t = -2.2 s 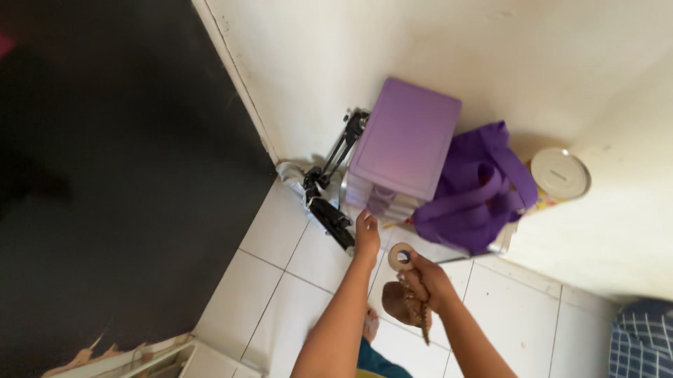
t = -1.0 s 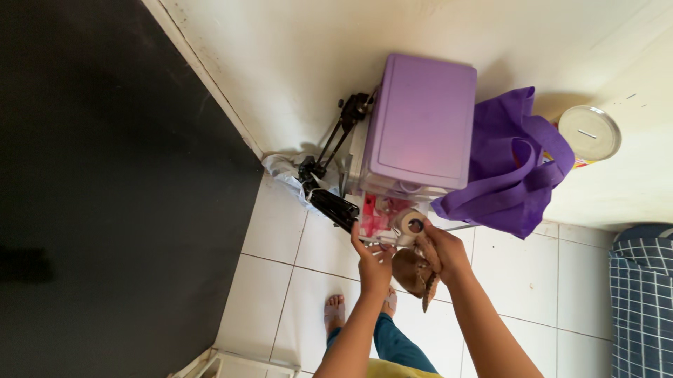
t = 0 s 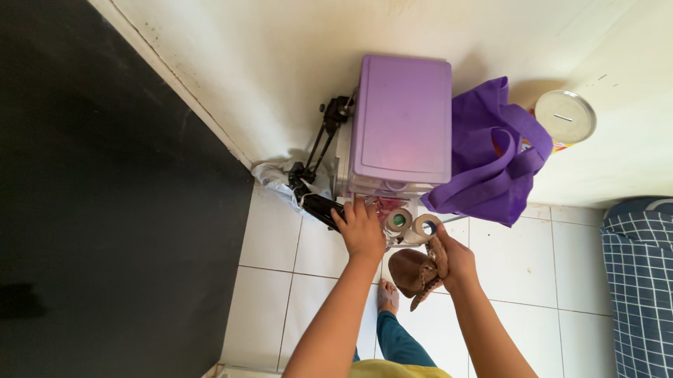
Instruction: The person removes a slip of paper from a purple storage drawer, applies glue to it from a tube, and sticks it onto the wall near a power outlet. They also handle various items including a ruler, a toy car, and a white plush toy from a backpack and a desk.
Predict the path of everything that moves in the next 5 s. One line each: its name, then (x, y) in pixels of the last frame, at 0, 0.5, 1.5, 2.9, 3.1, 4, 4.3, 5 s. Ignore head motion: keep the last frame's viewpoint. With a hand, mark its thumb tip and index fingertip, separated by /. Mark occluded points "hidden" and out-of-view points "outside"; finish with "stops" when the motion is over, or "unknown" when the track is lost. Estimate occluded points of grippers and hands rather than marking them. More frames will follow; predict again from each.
small beige tape roll: (427, 226) (424, 227) (365, 226) hidden hidden hidden hidden hidden
brown knitted pouch with chain: (414, 273) (418, 272) (417, 260) (381, 298) (387, 303) (384, 300) (385, 300) (384, 293)
clear plastic drawer with purple handle: (391, 222) (391, 222) (391, 222) (382, 238) (382, 238) (386, 239) (389, 239) (385, 235)
pink sunglasses: (385, 208) (377, 207) (350, 173) (404, 109) (406, 107) (389, 88) (386, 87) (390, 81)
left hand: (378, 226)/(370, 204) (383, 238)/(377, 215) (354, 205)/(347, 184) (404, 132)/(394, 113) (407, 126)/(389, 118) (400, 73)/(403, 79) (402, 77)/(402, 72) (404, 77)/(403, 72)
right hand: (443, 227)/(433, 232) (440, 227)/(429, 233) (368, 225)/(374, 217) (380, 265)/(385, 269) (380, 266)/(386, 271) (374, 264)/(379, 270) (375, 264)/(380, 270) (377, 261)/(382, 265)

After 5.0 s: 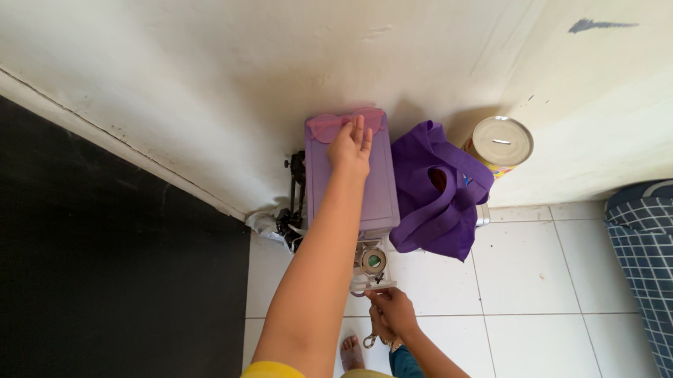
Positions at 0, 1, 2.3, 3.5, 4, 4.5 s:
brown knitted pouch with chain: (383, 324) (380, 290) outside outside outside outside
clear plastic drawer with purple handle: (371, 267) (362, 249) hidden hidden hidden hidden
left hand: (349, 123)/(349, 118) (356, 273)/(330, 253) outside outside outside outside
right hand: (369, 293)/(378, 296) (371, 257)/(375, 255) outside outside outside outside

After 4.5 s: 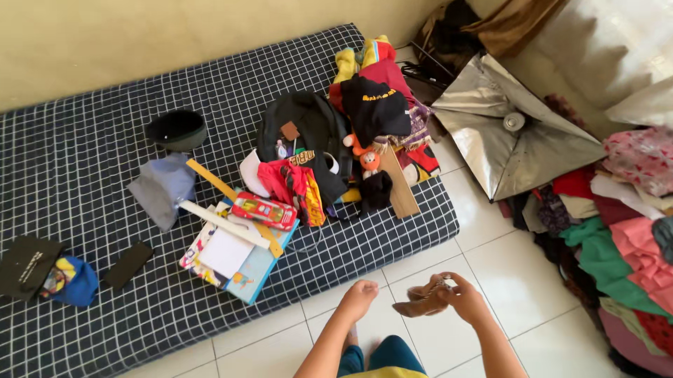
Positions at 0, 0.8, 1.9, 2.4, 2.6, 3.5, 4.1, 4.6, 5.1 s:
brown knitted pouch with chain: (425, 300) (421, 253) stops
black cloth with small yellow logo: (375, 191) (378, 206) (392, 194) (408, 162) (403, 159) (438, 223) (356, 122) stops
black T-shirt with gold lettering: (322, 175) (322, 175) (322, 175) (322, 175) (322, 175) (322, 175) (322, 175) (316, 199) (333, 207)
red shirt with yellow print: (292, 188) (292, 188) (292, 188) (292, 188) (292, 188) (292, 188) (297, 214) (287, 207) (288, 202)
left hand: (374, 291)/(373, 288) (354, 244)/(353, 243) (355, 180)/(358, 187) (397, 129)/(390, 123) (406, 132)/(391, 124) (373, 182)/(363, 175) (326, 231)/(317, 228) (303, 210)/(283, 217) (296, 198)/(283, 212)
right hand: (441, 293)/(446, 276) (390, 209)/(381, 204) (398, 186)/(395, 188) (420, 112)/(406, 117) (415, 124)/(397, 119) (436, 179)/(432, 171) (353, 180)/(350, 165) (303, 196)/(304, 181) (327, 203)/(333, 198)

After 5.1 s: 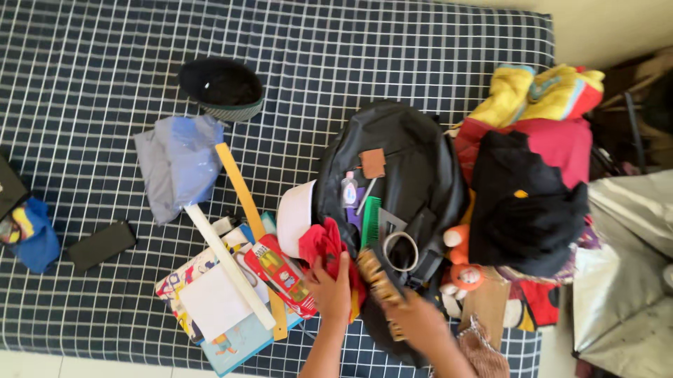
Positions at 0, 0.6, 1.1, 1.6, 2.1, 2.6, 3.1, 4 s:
black T-shirt with gold lettering: (389, 305) (498, 339) (652, 241) (452, 243) stops
red shirt with yellow print: (331, 257) (319, 257) (331, 254) (340, 253) (339, 249) (331, 253) (342, 272) (489, 216)
left hand: (344, 261)/(319, 259) (356, 288)/(339, 274) (354, 290)/(340, 276) (350, 291)/(336, 278) (352, 298)/(331, 277) (332, 301)/(319, 289) (326, 294)/(330, 291) (383, 294)/(382, 288)
right hand: (384, 305)/(394, 291) (535, 336)/(534, 323) outside (387, 271)/(393, 249) (372, 262)/(374, 248) (342, 285)/(344, 284) (364, 293)/(366, 283) (503, 268)/(497, 263)

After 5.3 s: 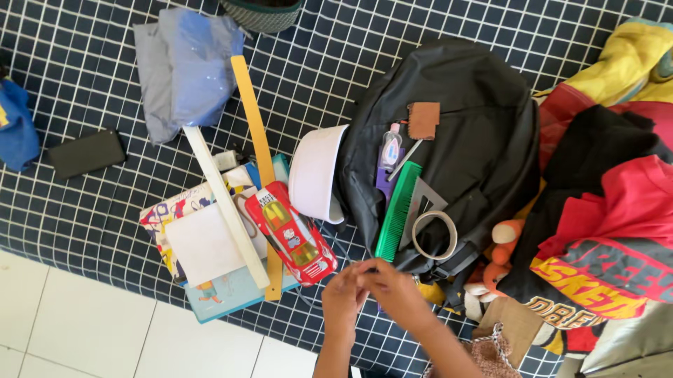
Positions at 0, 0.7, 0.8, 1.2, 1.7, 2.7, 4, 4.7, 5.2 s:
gray pen: (405, 160) (405, 160) (423, 152) (425, 160) (404, 195) (361, 269) outside hidden outside
large clear tape roll: (434, 235) (434, 235) (434, 235) (434, 235) (434, 235) (467, 136) (546, 370) hidden hidden
clear triangular ruler: (423, 204) (423, 204) (423, 204) (423, 204) (423, 204) (423, 204) outside outside outside
small clear bottle with pink cap: (390, 148) (391, 158) (396, 166) (396, 166) (396, 166) (396, 166) (396, 166) hidden hidden
left hand: (355, 269)/(361, 264) (344, 269)/(349, 274) (346, 269)/(352, 270) (359, 264)/(364, 262) (356, 245)/(370, 254) (362, 261)/(374, 272) outside outside outside
right hand: (365, 282)/(366, 265) (401, 165)/(399, 154) (416, 177)/(408, 153) (424, 177)/(412, 159) (407, 237)/(394, 221) (476, 177)/(485, 166) outside outside outside

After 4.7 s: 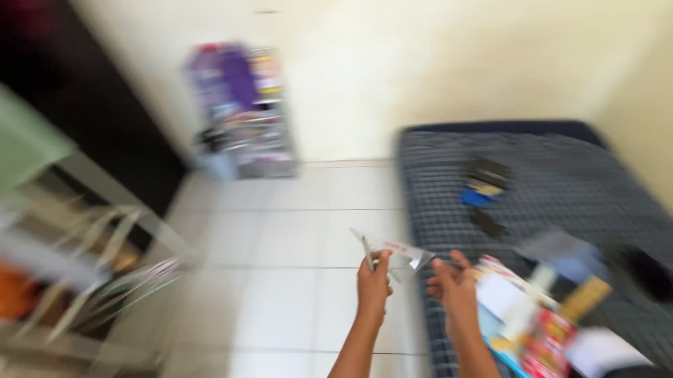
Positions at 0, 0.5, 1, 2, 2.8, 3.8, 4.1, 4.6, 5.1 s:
gray pen: (367, 253) (157, 308) outside (106, 163) (123, 86) (186, 56) (183, 61) (183, 59) (183, 68)
clear triangular ruler: (397, 255) (175, 299) outside (101, 184) (116, 83) (189, 48) (189, 54) (187, 54) (179, 73)
left hand: (387, 255)/(390, 260) (169, 309)/(166, 303) outside (78, 176)/(90, 183) (100, 79)/(109, 85) (185, 83)/(194, 88) (169, 76)/(182, 83) (181, 83)/(187, 88) (183, 87)/(187, 91)
right hand: (438, 262)/(451, 254) (137, 314)/(159, 295) outside (83, 151)/(96, 157) (105, 73)/(119, 87) (179, 46)/(183, 54) (178, 49)/(182, 54) (178, 49)/(181, 54) (176, 62)/(178, 68)

